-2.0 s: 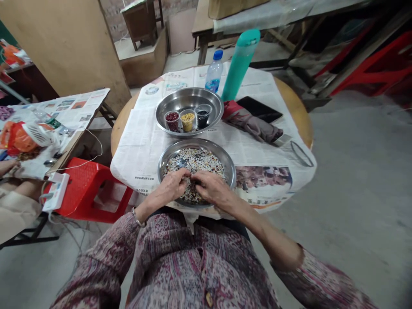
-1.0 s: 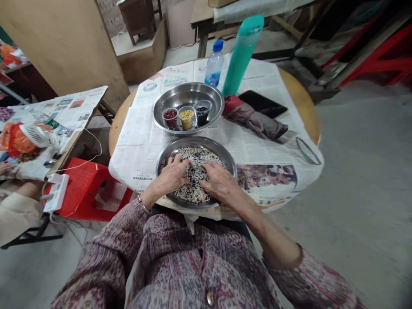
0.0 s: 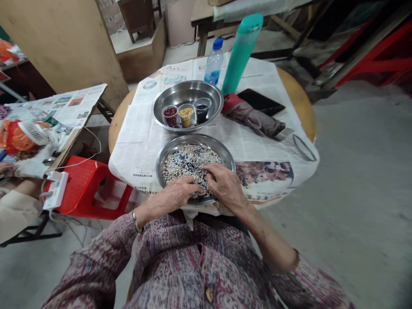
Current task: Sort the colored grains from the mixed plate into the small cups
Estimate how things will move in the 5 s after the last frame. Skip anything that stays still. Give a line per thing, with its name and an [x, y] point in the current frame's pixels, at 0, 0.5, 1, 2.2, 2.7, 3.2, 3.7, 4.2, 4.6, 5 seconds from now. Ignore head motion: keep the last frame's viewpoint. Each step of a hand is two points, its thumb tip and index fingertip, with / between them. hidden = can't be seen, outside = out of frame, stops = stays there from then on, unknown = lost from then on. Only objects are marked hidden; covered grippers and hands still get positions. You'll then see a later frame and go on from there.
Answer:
left hand: [191, 192]/[201, 196] [192, 170]/[192, 158] [191, 162]/[195, 162] [192, 169]/[198, 168] [210, 161]/[212, 158] [190, 191]/[184, 169] [204, 165]/[204, 154] [190, 170]/[197, 173] [180, 189]/[183, 171] [199, 171]/[204, 167]
right hand: [210, 173]/[200, 170] [210, 170]/[202, 165] [212, 169]/[204, 163] [211, 176]/[208, 174] [219, 172]/[212, 166] stops

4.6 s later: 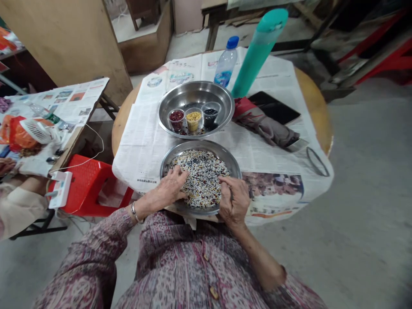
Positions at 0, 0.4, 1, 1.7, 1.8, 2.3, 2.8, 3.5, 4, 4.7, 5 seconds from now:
left hand: [184, 196]/[188, 179] [204, 180]/[210, 176] [194, 171]/[200, 173] [193, 194]/[194, 193] [190, 200]/[194, 199] [202, 179]/[199, 161] [205, 177]/[210, 179] [191, 164]/[196, 166] [197, 190]/[205, 187] [220, 178]/[223, 175] [198, 165]/[199, 165]
right hand: [223, 186]/[217, 180] [224, 185]/[217, 179] [227, 185]/[219, 178] [227, 185]/[218, 179] [227, 185]/[218, 179] [226, 184]/[218, 179] [227, 185]/[220, 179] [226, 184]/[219, 179] [226, 184]/[219, 179] [232, 185]/[221, 177] [230, 185]/[222, 178]

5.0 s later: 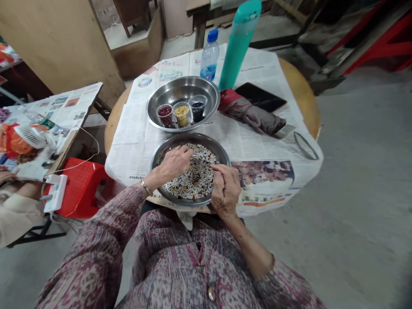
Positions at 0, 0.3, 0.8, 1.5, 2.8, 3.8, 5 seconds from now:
left hand: [188, 158]/[190, 159] [193, 195]/[197, 175] [195, 158]/[195, 157] [185, 190]/[189, 187] [206, 175]/[213, 169] [176, 172]/[175, 174] [165, 173]/[168, 172]
right hand: [218, 174]/[209, 168] [217, 174]/[209, 169] [216, 174]/[208, 168] [216, 174]/[208, 169] [217, 174]/[209, 168] [193, 184]/[190, 182] [174, 174]/[168, 172]

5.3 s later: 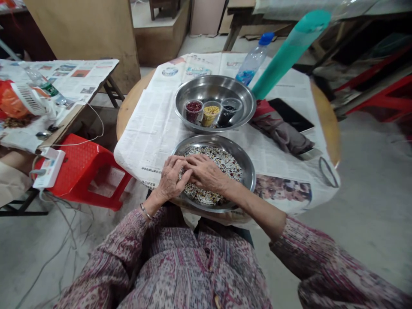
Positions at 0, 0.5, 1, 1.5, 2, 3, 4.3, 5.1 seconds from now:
right hand: [187, 176]/[181, 171] [204, 184]/[201, 169] [199, 159]/[193, 157] [194, 183]/[192, 182] [206, 187]/[193, 176] [194, 177]/[188, 176] [225, 163]/[220, 161] [206, 182]/[197, 183]

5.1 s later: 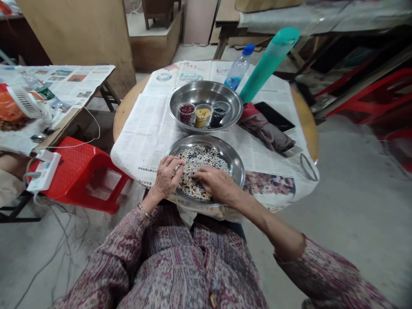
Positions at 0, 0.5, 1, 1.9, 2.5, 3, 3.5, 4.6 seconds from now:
left hand: [182, 166]/[185, 167] [182, 166]/[185, 167] [180, 166]/[184, 165] [194, 161]/[200, 156] [188, 177]/[198, 172] [193, 168]/[199, 162] [195, 180]/[203, 176] unknown
right hand: [200, 179]/[192, 181] [192, 168]/[187, 165] [183, 184]/[176, 185] [203, 163]/[197, 161] [217, 178]/[210, 174] [204, 169]/[199, 166] [208, 181]/[201, 178] [205, 161]/[201, 159]

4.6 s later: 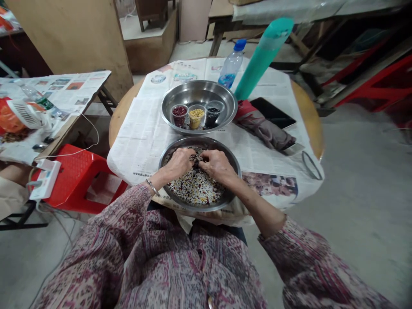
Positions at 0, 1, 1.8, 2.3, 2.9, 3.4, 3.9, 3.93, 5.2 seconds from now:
right hand: [201, 163]/[197, 162] [205, 181]/[199, 178] [215, 173]/[210, 171] [206, 179]/[203, 174] [201, 159]/[202, 153] [171, 173]/[167, 170] [197, 170]/[197, 166] [197, 173]/[197, 167] [198, 172]/[194, 174]

